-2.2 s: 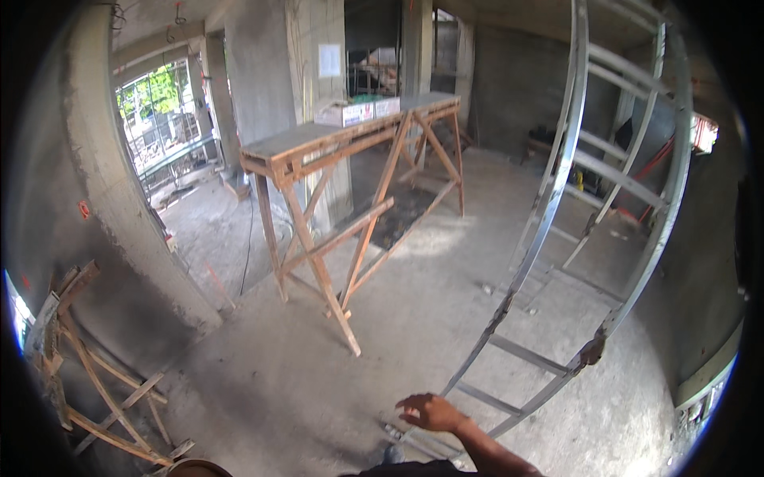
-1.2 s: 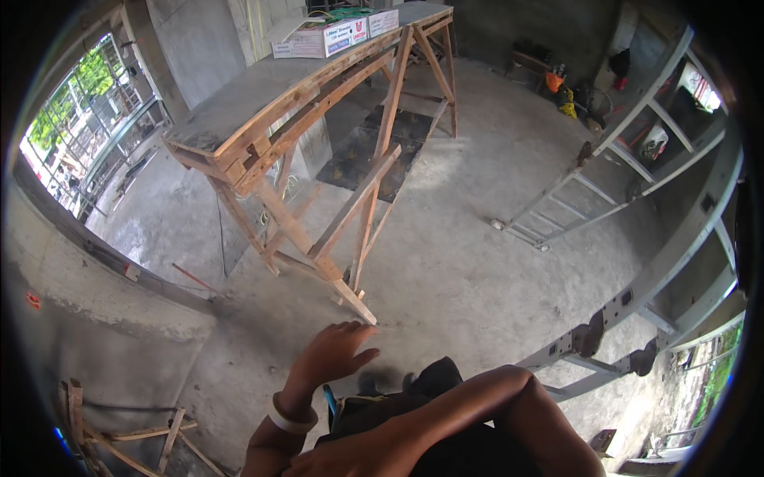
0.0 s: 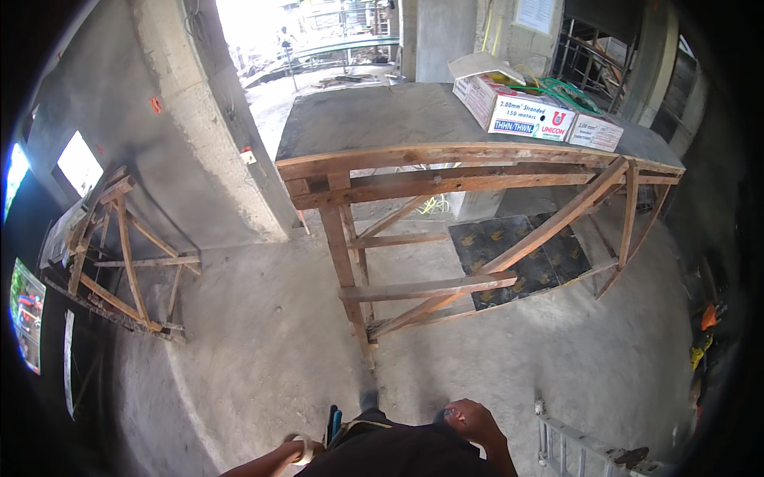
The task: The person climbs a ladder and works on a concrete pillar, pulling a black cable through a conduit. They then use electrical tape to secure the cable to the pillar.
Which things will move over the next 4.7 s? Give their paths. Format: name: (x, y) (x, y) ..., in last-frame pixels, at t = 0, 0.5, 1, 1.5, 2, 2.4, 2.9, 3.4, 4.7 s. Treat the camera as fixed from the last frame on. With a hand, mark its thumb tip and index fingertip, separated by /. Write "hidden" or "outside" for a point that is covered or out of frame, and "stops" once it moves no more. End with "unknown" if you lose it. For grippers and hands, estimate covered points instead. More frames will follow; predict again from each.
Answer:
left hand: (318, 459)/(317, 457) outside outside (331, 366)/(324, 344) (329, 125)/(311, 121) (335, 125)/(314, 122) (328, 129)/(309, 123) (322, 151)/(304, 137) (396, 97)/(380, 95)
right hand: (449, 416)/(451, 409) (491, 380)/(489, 371) (495, 407)/(495, 397) (503, 319)/(502, 307) (483, 104)/(484, 103) (401, 82)/(413, 81) (394, 83)/(407, 77) (391, 89)/(406, 92) (443, 73)/(442, 65)

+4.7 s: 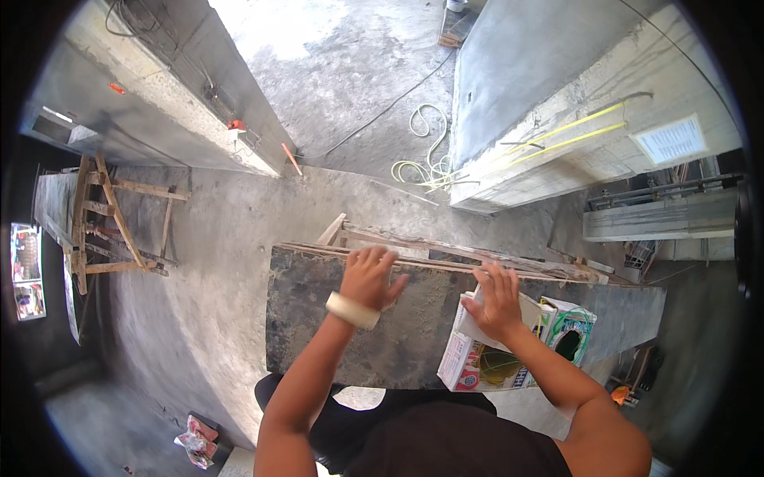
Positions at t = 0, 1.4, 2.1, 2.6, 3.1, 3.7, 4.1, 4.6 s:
left hand: (400, 285)/(388, 258) (383, 310)/(381, 268) (447, 466)/(390, 369) (556, 387)/(543, 302) (562, 330)/(539, 285) (554, 376)/(532, 336) (483, 276)/(465, 241) unknown
right hand: (461, 301)/(474, 272) (448, 313)/(461, 288) (442, 311)/(454, 286) (434, 317)/(452, 285) unknown

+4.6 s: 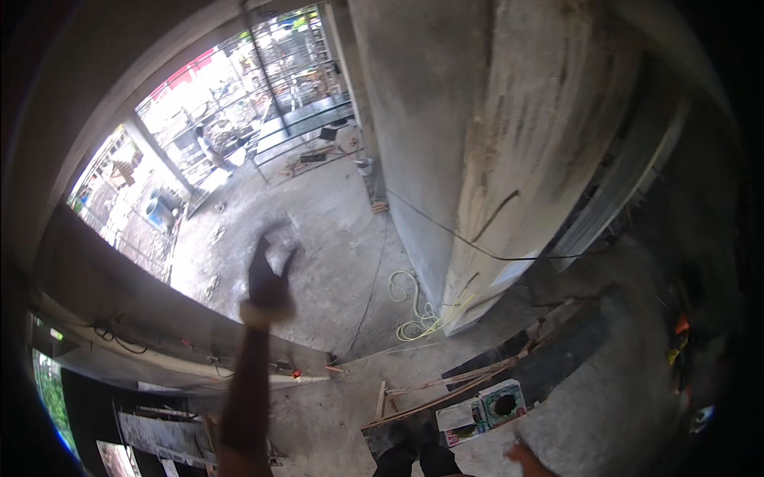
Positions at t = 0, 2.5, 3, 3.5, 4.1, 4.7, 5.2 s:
right hand: (505, 447)/(508, 446) (608, 417)/(609, 419) (660, 351)/(659, 350) (726, 285)/(729, 279) unknown

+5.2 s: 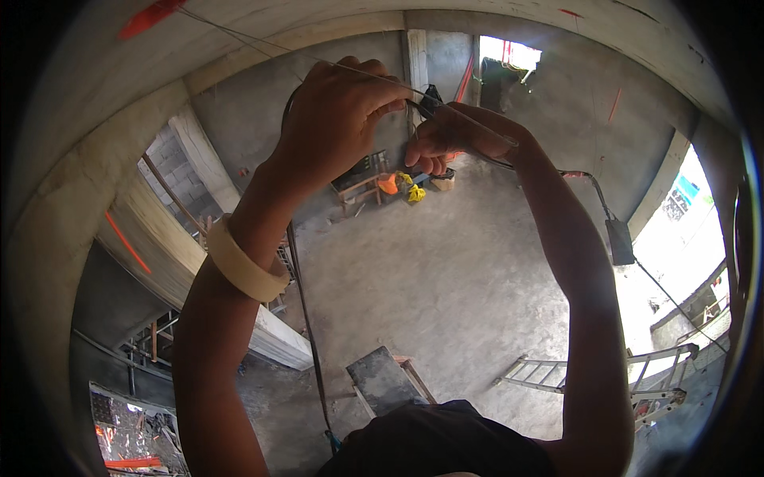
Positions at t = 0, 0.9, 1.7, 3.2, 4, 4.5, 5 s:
black electrical cable: (400, 100) (382, 95) (336, 104) (322, 95) (422, 200) (154, 369) (140, 436)
thin metal tie wire: (346, 68) (316, 70) (228, 51) (347, 89) hidden hidden hidden
left hand: (388, 105)/(398, 100) (368, 98)/(377, 86) (334, 98)/(320, 84) (297, 80)/(316, 94) (316, 409)/(320, 406) (160, 382)/(153, 376) unknown
right hand: (427, 140)/(418, 152) (431, 92)/(434, 82) (398, 139)/(401, 130) (415, 97)/(411, 87) (432, 208)/(430, 194) (344, 387)/(338, 387) (283, 405)/(278, 406)

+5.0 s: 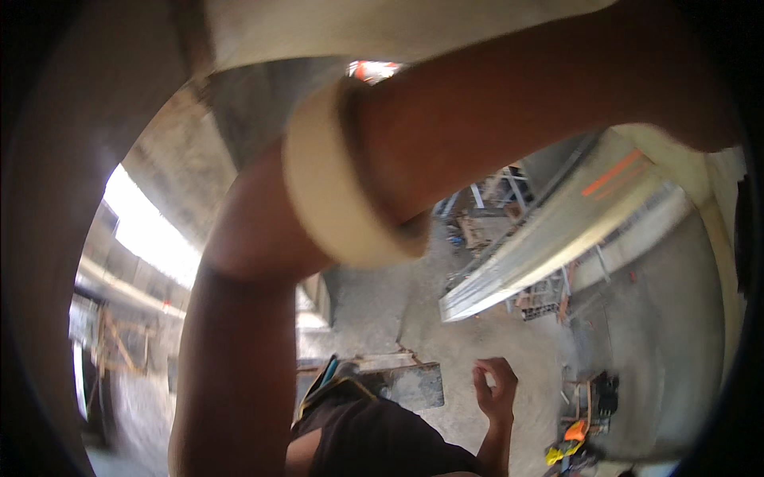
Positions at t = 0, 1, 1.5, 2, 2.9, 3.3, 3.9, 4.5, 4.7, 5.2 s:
black electrical cable: (546, 253) (365, 127) hidden hidden (178, 199) (187, 204) (156, 219) (98, 234) (125, 261) (147, 293)
right hand: (477, 370)/(479, 365) (419, 106)/(394, 109) unknown

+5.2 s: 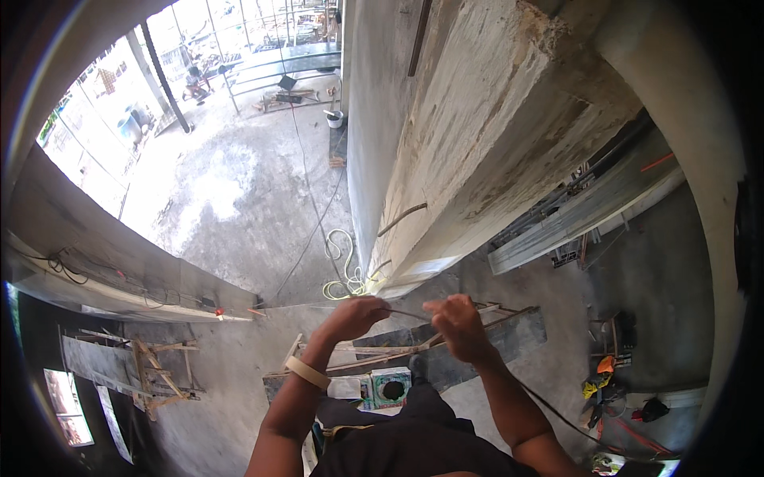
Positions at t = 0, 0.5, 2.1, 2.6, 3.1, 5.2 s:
black electrical cable: (408, 314) (479, 96) hidden hidden hidden hidden
left hand: (391, 317)/(391, 310) (441, 83)/(447, 80) unknown
right hand: (432, 320)/(428, 305) (465, 172)/(486, 125) unknown

